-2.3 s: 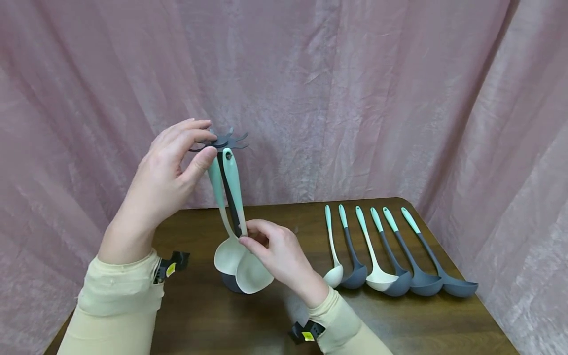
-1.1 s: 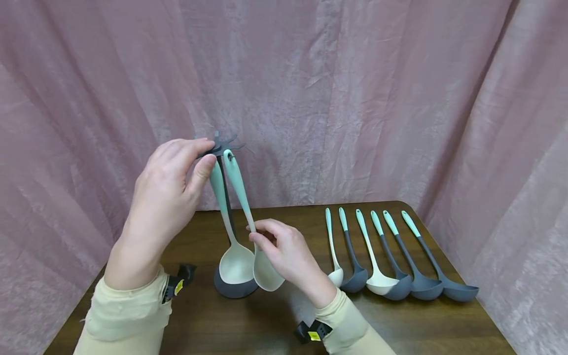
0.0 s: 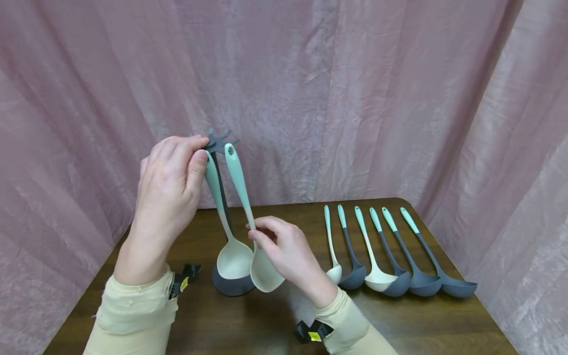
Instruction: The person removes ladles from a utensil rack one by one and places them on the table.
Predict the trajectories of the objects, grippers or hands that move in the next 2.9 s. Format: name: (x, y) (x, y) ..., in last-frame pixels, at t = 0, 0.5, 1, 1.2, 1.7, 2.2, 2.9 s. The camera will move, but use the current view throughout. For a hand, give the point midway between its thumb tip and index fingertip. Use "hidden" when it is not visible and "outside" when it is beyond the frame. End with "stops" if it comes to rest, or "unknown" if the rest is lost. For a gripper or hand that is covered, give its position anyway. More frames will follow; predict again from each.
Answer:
cream ladle with mint handle: hidden (256, 221) (262, 219) (266, 217) (273, 215) (278, 214) (283, 220)

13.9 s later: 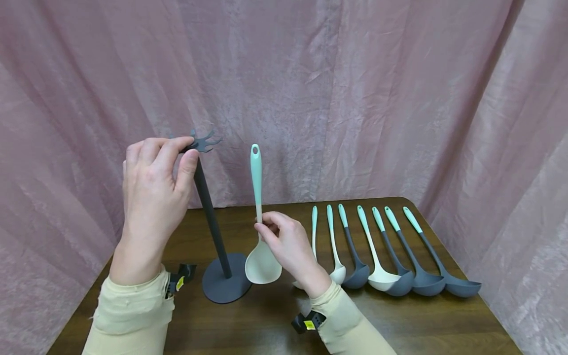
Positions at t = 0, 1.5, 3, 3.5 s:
cream ladle with mint handle: (259, 218) (272, 227) (287, 235) hidden
right hand: (253, 224) (266, 227) (283, 230) unknown

